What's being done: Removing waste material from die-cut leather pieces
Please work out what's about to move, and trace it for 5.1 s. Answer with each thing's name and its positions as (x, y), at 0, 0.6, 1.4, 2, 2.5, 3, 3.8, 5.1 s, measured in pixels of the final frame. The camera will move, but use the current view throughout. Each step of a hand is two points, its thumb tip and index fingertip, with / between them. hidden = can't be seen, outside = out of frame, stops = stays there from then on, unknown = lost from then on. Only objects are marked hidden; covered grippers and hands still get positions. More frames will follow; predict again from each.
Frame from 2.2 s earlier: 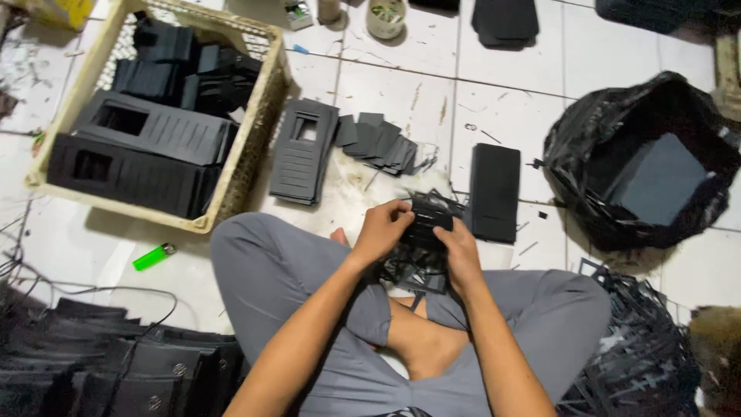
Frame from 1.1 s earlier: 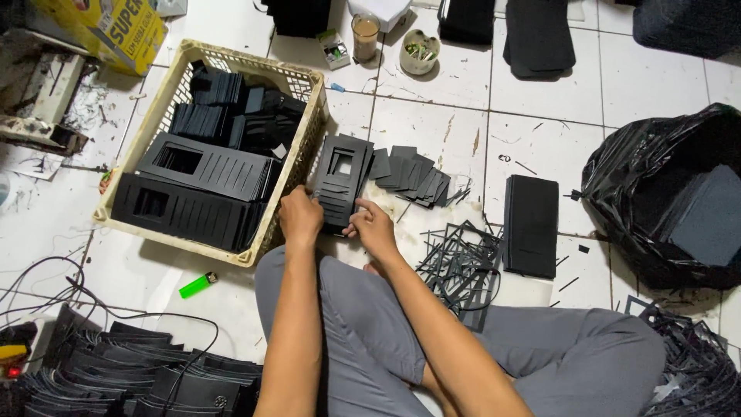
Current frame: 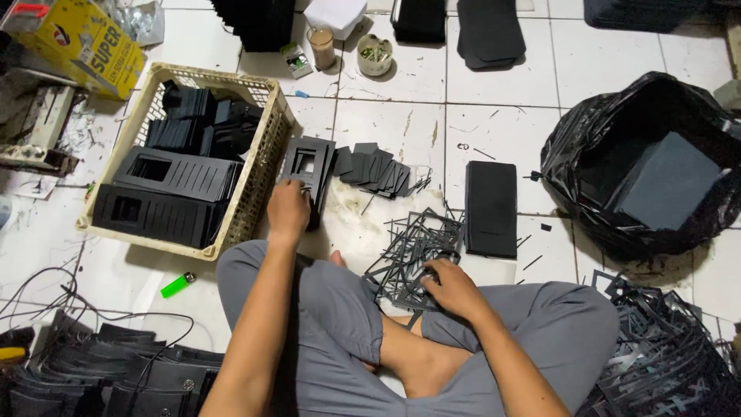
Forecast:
slotted black leather panel with window: (303, 176) (295, 198) (384, 217) (424, 224) (405, 221) (294, 173) (300, 195) (300, 195)
tangle of leather frame offcuts: (415, 257) (415, 257) (415, 257) (415, 257) (415, 257) (415, 257) (432, 257) (518, 255)
left hand: (305, 195)/(302, 188) (270, 182)/(275, 182) (362, 210)/(367, 210) (368, 239)/(375, 251) (381, 217)/(389, 205) (277, 178)/(270, 168) (390, 259)/(376, 235) (495, 273)/(492, 255)
right hand: (425, 281)/(424, 267) (424, 278)/(423, 267) (375, 240)/(390, 222) (438, 234)/(438, 224) (400, 247)/(405, 235) (414, 247)/(412, 240) (431, 272)/(445, 257) (472, 254)/(465, 250)

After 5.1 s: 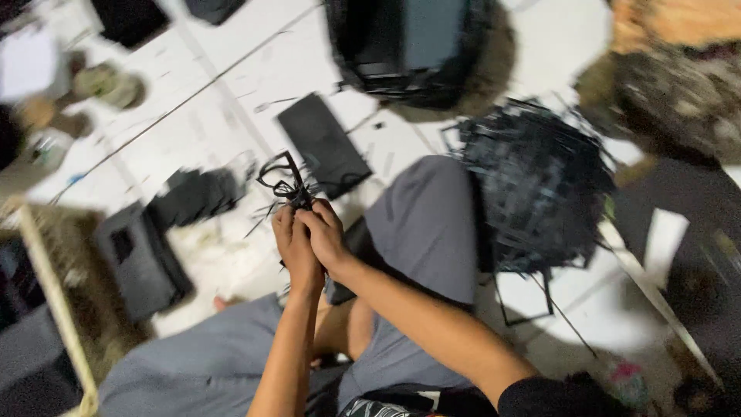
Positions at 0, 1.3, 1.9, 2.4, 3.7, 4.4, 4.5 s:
bunch of thin leather slivers: hidden (302, 257) (302, 257) (302, 257) (266, 244) (282, 246) (281, 247)
left hand: (320, 208)/(314, 192) (240, 276)/(229, 259) (297, 302)/(303, 290) (291, 306)/(289, 306) (236, 266)/(203, 250) (253, 263)/(246, 238) (251, 263)/(247, 238)
right hand: (291, 207)/(301, 202) (506, 211)/(566, 177) (307, 299)/(301, 292) (308, 296)/(304, 289) (272, 288)/(276, 243) (247, 219)/(230, 201) (254, 222)/(238, 207)

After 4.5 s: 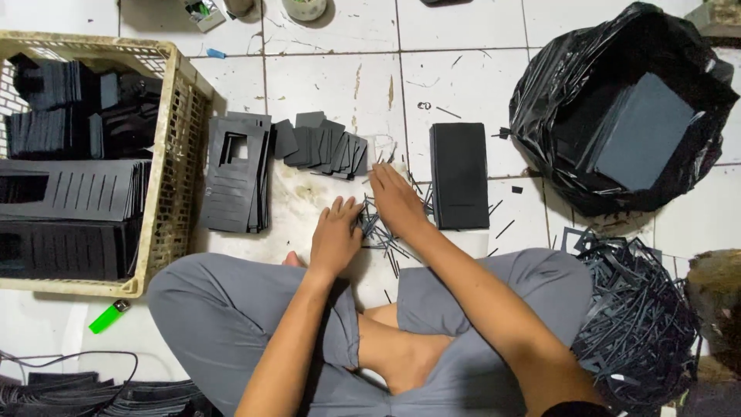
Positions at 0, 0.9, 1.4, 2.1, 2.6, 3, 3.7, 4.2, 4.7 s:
bunch of thin leather slivers: (377, 227) (368, 232) (375, 228) (339, 229) (347, 240) (495, 249) hidden hidden hidden
left hand: (357, 231)/(362, 204) (355, 234)/(357, 195) (358, 240)/(370, 205) (317, 217)/(328, 196) (313, 208)/(322, 195) (332, 208)/(337, 197) (381, 234)/(384, 225) (362, 248)/(366, 233) (356, 251)/(359, 245)
right hand: (378, 194)/(372, 172) (384, 239)/(363, 218) (390, 262)/(396, 228) (344, 242)/(340, 220) (347, 238)/(351, 242) (511, 226)/(509, 247) outside (502, 278)/(511, 270) (390, 255)/(395, 245)

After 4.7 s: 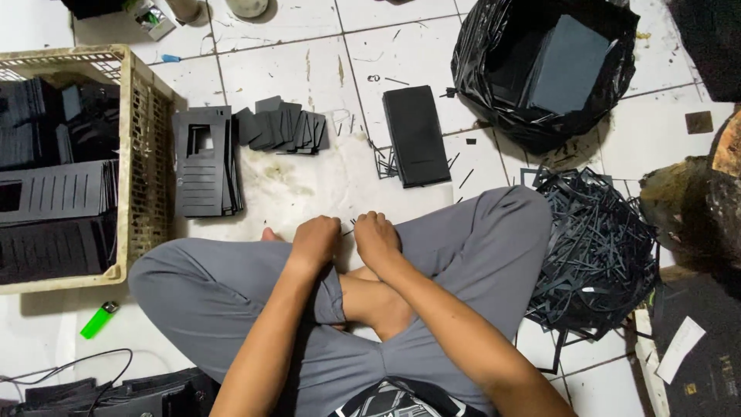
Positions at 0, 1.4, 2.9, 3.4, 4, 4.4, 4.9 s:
batch of black die-cut leather sheets: (416, 136) (416, 136) (409, 141) (409, 142) (392, 153) (336, 192) (329, 183)
left hand: (330, 237)/(333, 232) (406, 186)/(395, 172) (413, 185)/(396, 165) (416, 191)/(397, 165) (348, 168)/(355, 166) (307, 166)/(310, 165) (317, 180)/(310, 172)
right hand: (363, 236)/(367, 226) (472, 153)/(469, 141) (446, 150)/(452, 142) (431, 150)/(439, 145) (411, 160)/(413, 141) (358, 222)/(349, 192) (339, 196)/(342, 191)

